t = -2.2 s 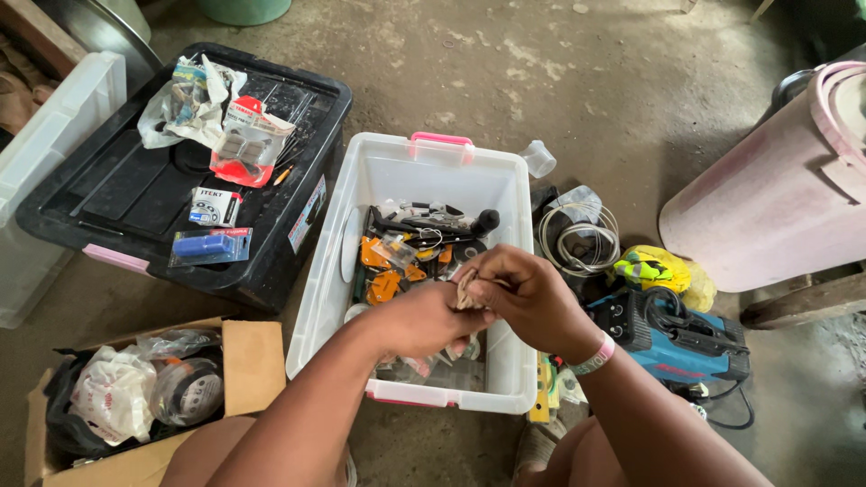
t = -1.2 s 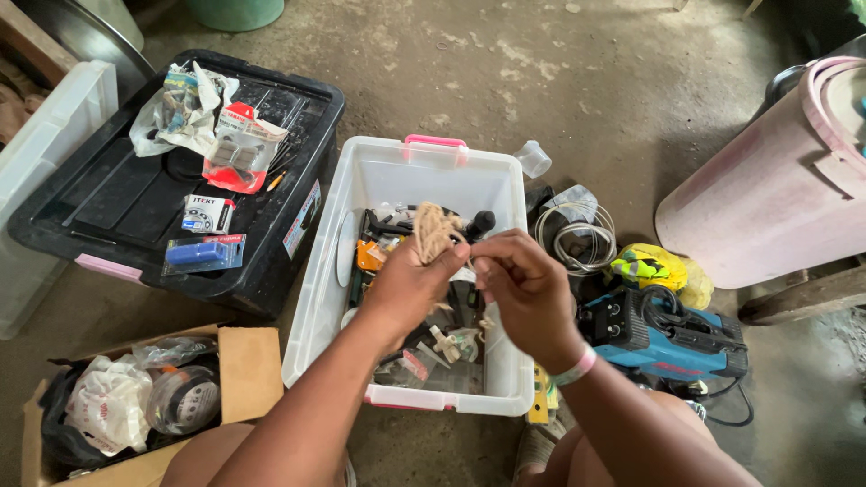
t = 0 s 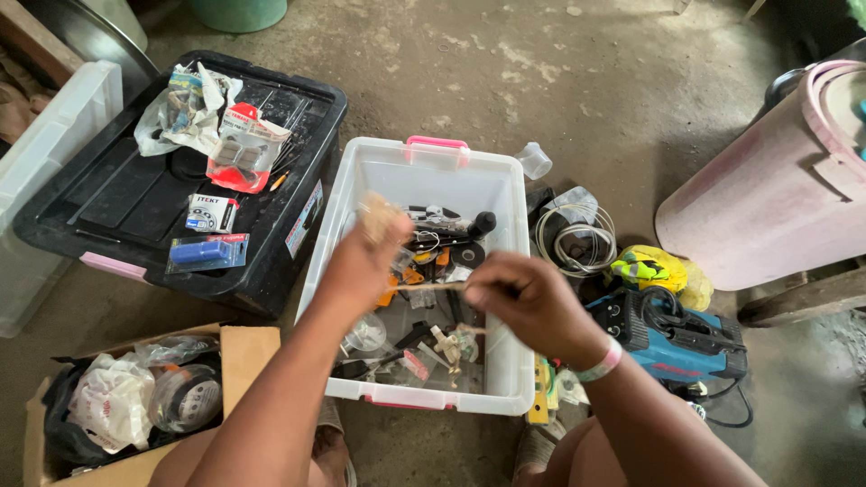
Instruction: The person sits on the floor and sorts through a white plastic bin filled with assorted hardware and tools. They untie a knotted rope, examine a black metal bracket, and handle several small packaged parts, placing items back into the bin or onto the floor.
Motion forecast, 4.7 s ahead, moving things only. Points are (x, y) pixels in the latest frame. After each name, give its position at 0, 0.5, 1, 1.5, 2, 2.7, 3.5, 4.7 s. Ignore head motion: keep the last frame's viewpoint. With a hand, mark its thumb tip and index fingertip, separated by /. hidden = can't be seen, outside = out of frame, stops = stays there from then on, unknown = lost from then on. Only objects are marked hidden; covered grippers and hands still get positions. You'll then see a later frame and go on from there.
tan rope bundle: (380, 219) (468, 294) (443, 267) (488, 317) (427, 230) (419, 227) (428, 246) (445, 239)
left hand: (405, 224)/(393, 222) (478, 323)/(457, 317) (437, 276)/(429, 283) (469, 335)/(456, 328) (437, 240)/(436, 230) (442, 237)/(448, 234) (439, 239)/(433, 246) (433, 223)/(432, 231)
right hand: (470, 297)/(471, 298) (483, 276)/(484, 275) (472, 306)/(474, 304) (475, 286)/(483, 287) (454, 285)/(451, 290) (450, 260)/(456, 259) (480, 242)/(480, 246) (430, 308)/(424, 303)

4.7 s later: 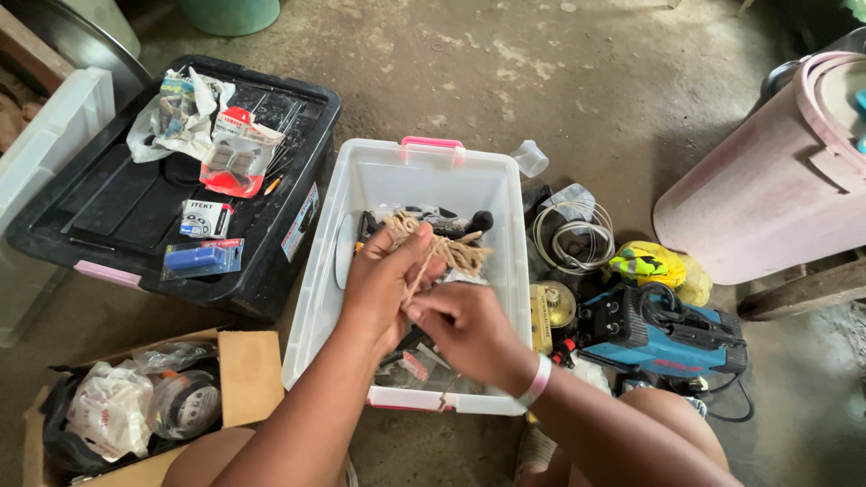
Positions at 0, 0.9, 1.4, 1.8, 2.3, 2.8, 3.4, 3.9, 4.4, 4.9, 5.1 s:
tan rope bundle: (436, 245) (460, 297) (484, 292) (429, 249) (481, 322) (429, 241) (478, 342) (444, 243) (417, 242) stops
left hand: (423, 229)/(423, 237) (455, 312)/(460, 300) (459, 310)/(451, 247) (424, 254)/(401, 232) (462, 343)/(451, 302) (418, 263)/(412, 254) (461, 356)/(458, 307) (449, 264)/(438, 241) (430, 265)/(428, 248) (422, 247)/(438, 259) (426, 242)/(443, 254)
right hand: (422, 314)/(415, 309) (467, 288)/(469, 280) (478, 270)/(489, 278) (452, 306)/(469, 306) (477, 294)/(486, 293) (441, 327)/(436, 313) (480, 292)/(479, 287) (469, 270)/(467, 264) (443, 285)/(434, 246) (454, 280)/(450, 267) (448, 286)/(446, 278)

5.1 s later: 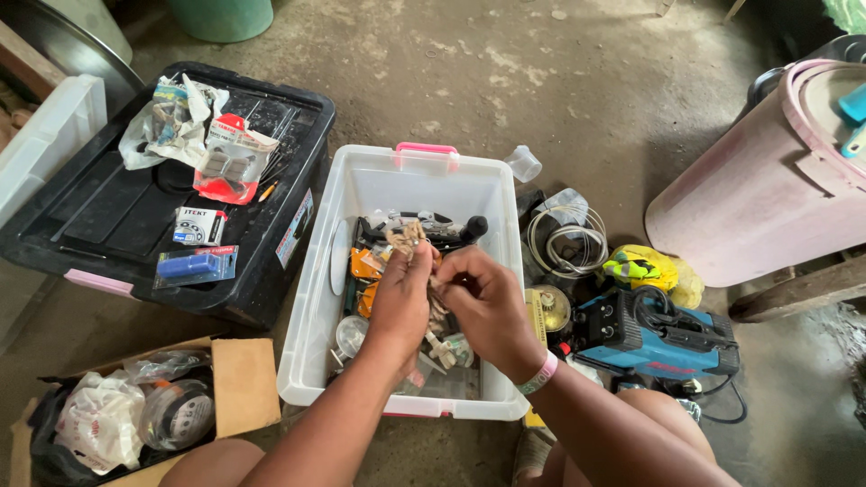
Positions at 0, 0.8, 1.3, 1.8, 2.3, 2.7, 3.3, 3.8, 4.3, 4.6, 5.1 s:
tan rope bundle: (411, 246) (415, 253) (411, 253) (390, 244) (404, 254) (416, 266) (429, 270) (485, 276) (551, 285) (576, 301) (562, 340)
left hand: (423, 244)/(439, 256) (424, 256)/(436, 272) (417, 250)/(432, 265) (396, 241)/(406, 253) (410, 247)/(420, 244) (447, 263)/(420, 268) (463, 263)/(427, 276) (497, 245)/(489, 276) (552, 269)/(550, 273) (571, 278)/(566, 278) (510, 281)/(501, 269)
right hand: (444, 288)/(442, 280) (442, 294)/(432, 288) (436, 291)/(433, 277) (426, 313)/(432, 307) (442, 278)/(448, 242) (447, 282)/(446, 277) (441, 305)/(446, 275) (515, 300)/(499, 284) (570, 303)/(567, 271) (591, 315)/(580, 289) (569, 354)/(565, 355)

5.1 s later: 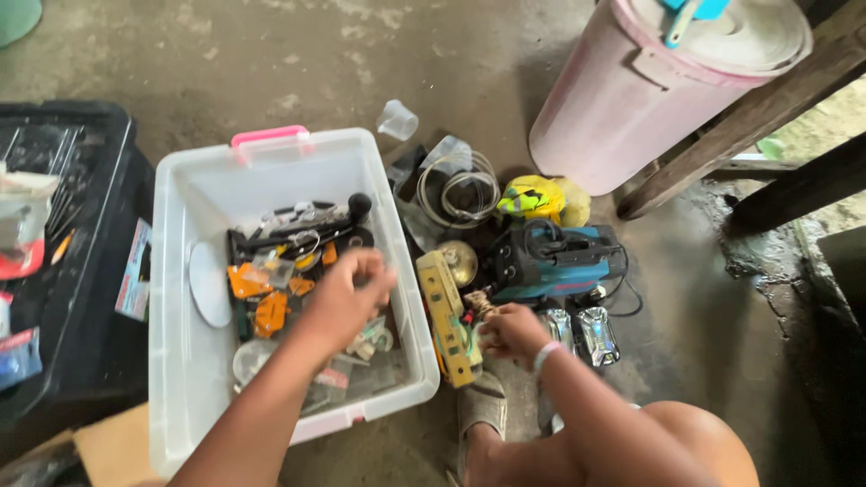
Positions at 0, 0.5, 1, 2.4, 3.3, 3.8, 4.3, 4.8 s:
tan rope bundle: (480, 306) (499, 217) (484, 227) stops
white plastic faucet: (363, 345) (363, 345) (363, 345) (349, 349) (484, 331) hidden hidden hidden
black metal bracket: hidden hidden (236, 319) (262, 294) (302, 231) (266, 241) (466, 237) (479, 302)
left hand: (394, 275)/(386, 262) (313, 311)/(302, 294) (220, 296)/(210, 287) (273, 299)/(224, 251) (316, 254)/(311, 224) (294, 277)/(267, 234) (322, 257)/(320, 243) (279, 292)/(278, 287)
right hand: (489, 317)/(487, 319) (492, 232)/(512, 228) (346, 306)/(349, 306) (325, 320)/(335, 322) (477, 322)/(489, 309) (403, 229)/(398, 219) (455, 257)/(473, 222) (475, 318)/(485, 304)

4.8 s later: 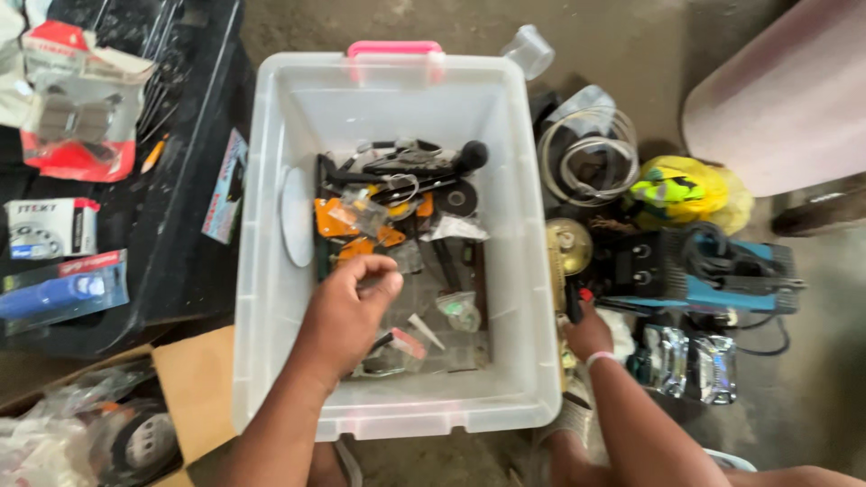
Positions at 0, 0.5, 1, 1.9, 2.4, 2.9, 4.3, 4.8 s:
black metal bracket: (572, 303) hidden hidden hidden hidden (581, 330) stops
black metal bracket: (445, 264) (445, 264) (434, 240) (447, 262) (437, 260) (328, 250) (343, 261) (341, 262)
left hand: (399, 278)/(394, 268) (370, 304)/(355, 288) (387, 298)/(373, 281) (393, 295)/(377, 280) (392, 293)/(374, 283) (370, 262)/(341, 257) (360, 262)/(381, 274) (360, 263)/(378, 275)
right hand: (564, 320)/(576, 306) (462, 211)/(465, 207) (428, 257)/(436, 262) (461, 283)/(464, 279) (436, 287)/(439, 293) (340, 331)/(347, 311) (443, 187)/(439, 173) (439, 180)/(437, 174)

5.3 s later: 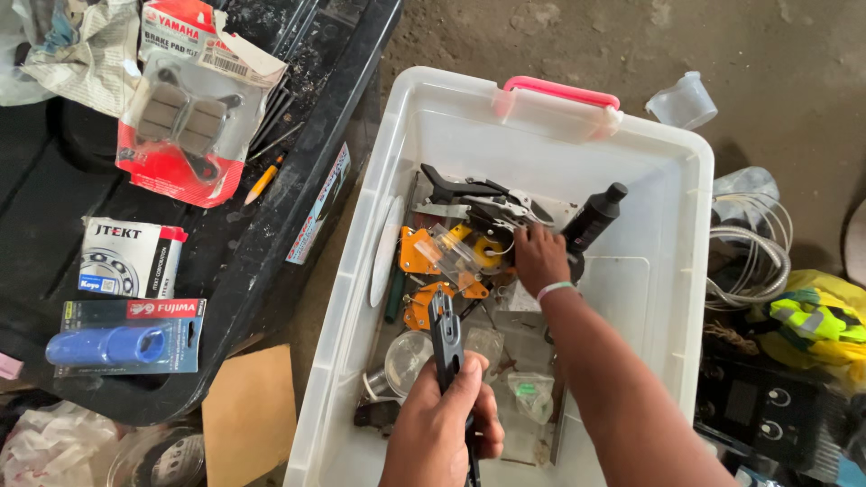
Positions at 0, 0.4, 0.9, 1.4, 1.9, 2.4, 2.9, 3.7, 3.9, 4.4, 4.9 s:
black metal bracket: (449, 354) (454, 356) (448, 357) (503, 444) (508, 446) outside (447, 416) (421, 440) (412, 446) (393, 382) (364, 367)
black metal bracket with rivets: hidden hidden (516, 327) (565, 456) (530, 473) outside outside outside outside (479, 483) outside
short white cable: (501, 239) (501, 239) (504, 293) (607, 442) outside outside outside outside outside (319, 451) outside
left hand: (470, 360)/(483, 370) (474, 361)/(487, 371) (476, 362)/(478, 375) (503, 421)/(490, 426) (548, 459)/(535, 444) (530, 484)/(528, 482) (485, 435)/(517, 440) (454, 421)/(463, 407) (467, 442)/(468, 424) (450, 395)/(453, 408) (430, 395)/(431, 373)
right hand: (523, 248)/(523, 232) (526, 263)/(527, 251) (522, 351)/(521, 353) outside/(529, 462) outside outside/(572, 481) outside outside outside (369, 355)/(339, 353) (114, 219)/(128, 217)

